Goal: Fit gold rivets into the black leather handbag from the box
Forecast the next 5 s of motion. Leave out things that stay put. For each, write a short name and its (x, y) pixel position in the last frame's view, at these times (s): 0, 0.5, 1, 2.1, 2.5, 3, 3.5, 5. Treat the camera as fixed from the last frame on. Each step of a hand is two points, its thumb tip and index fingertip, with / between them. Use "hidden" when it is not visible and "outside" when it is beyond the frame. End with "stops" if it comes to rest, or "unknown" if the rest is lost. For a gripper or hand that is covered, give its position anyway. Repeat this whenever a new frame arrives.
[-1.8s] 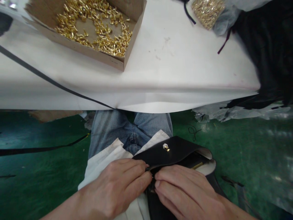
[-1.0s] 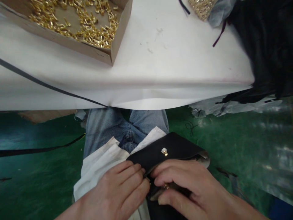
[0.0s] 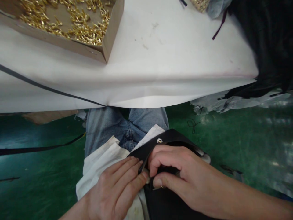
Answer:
black leather handbag: (170, 180) (170, 181) (174, 186) (179, 190) (177, 172) (175, 169) (173, 168) (168, 166)
left hand: (137, 184)/(146, 177) (143, 192)/(150, 185) (141, 193)/(151, 186) (146, 192)/(153, 182) (145, 186)/(151, 183) (147, 188)/(152, 183) (141, 181)/(151, 176) (131, 169)/(147, 169)
right hand: (156, 178)/(154, 184) (156, 172)/(157, 182) (156, 173)/(158, 183) (156, 171)/(154, 180) (171, 185)/(162, 189) (169, 185)/(160, 189) (160, 177)/(156, 180) (153, 175)/(149, 176)

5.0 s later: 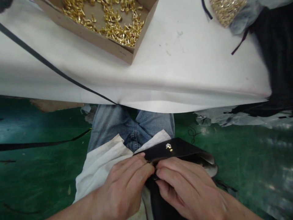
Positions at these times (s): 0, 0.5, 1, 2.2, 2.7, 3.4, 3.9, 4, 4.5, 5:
black leather handbag: (178, 174) (173, 180) (174, 172) (176, 181) (170, 199) (173, 192) (172, 189) (172, 188) (176, 192) (177, 194)
left hand: (139, 171)/(156, 174) (137, 174)/(154, 172) (136, 173)/(151, 171) (132, 177)/(145, 174) (133, 170)/(142, 171) (124, 171)/(141, 171) (126, 168)/(138, 167) (129, 171)/(141, 168) (135, 177)/(142, 180) (135, 182)/(141, 178)
right hand: (161, 181)/(157, 181) (164, 178)/(157, 180) (161, 176)/(153, 175) (152, 182)/(151, 194) (148, 174)/(143, 182) (149, 168)/(141, 173) (145, 171)/(147, 173) (147, 171)/(150, 177) (149, 163)/(152, 172) (147, 167)/(148, 171)

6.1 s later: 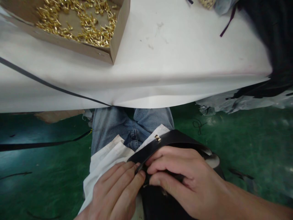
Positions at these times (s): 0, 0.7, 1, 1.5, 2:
black leather handbag: (173, 174) (173, 169) (172, 169) (175, 168) (178, 179)
left hand: (129, 181)/(142, 177) (131, 180)/(143, 179) (132, 182)/(144, 180) (130, 177)/(143, 172) (126, 169)/(140, 166)
right hand: (151, 177)/(147, 179) (151, 183)/(147, 187) (155, 179)/(147, 187) (153, 178)/(146, 186) (148, 200)/(149, 173)

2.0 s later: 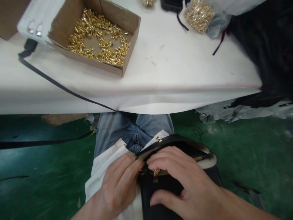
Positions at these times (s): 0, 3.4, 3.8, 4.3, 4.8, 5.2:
black leather handbag: (176, 178) (166, 146) (173, 180) (174, 178) (172, 182) (171, 185)
left hand: (129, 170)/(142, 167) (135, 160)/(141, 159) (135, 162)/(146, 163) (137, 157)/(146, 159) (134, 154)/(143, 157) (135, 153)/(142, 156)

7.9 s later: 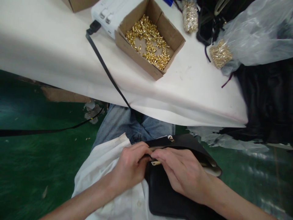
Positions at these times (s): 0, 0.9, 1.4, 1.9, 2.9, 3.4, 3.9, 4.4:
black leather handbag: (182, 183) (184, 183) (165, 172) (164, 171) (167, 184) (169, 184) (165, 189) (167, 186)
left hand: (146, 156)/(152, 161) (150, 150)/(156, 147) (145, 141)/(152, 143) (140, 145)/(146, 147) (136, 153)/(138, 153) (139, 154)/(137, 153) (140, 150)/(141, 144) (143, 160)/(152, 143)
right hand: (164, 161)/(153, 161) (162, 150)/(155, 149) (153, 151)/(153, 156) (153, 155)/(152, 158) (148, 156)/(148, 160) (152, 155)/(149, 160) (147, 154)/(145, 157) (150, 158)/(149, 164)

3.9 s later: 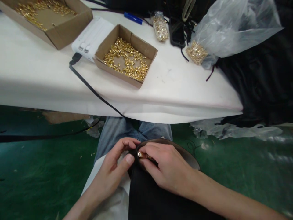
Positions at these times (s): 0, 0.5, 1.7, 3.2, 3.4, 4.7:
black leather handbag: (163, 191) (165, 188) (158, 186) (160, 180) (160, 179) hidden
left hand: (134, 157)/(136, 150) (140, 166)/(145, 147) (132, 162)/(141, 144) (182, 160)/(186, 161) (181, 160)/(186, 161) unknown
right hand: (142, 159)/(141, 162) (146, 163)/(146, 169) (161, 171)/(151, 159) (198, 153)/(188, 152) (197, 150)/(186, 149) (137, 62)/(136, 67)

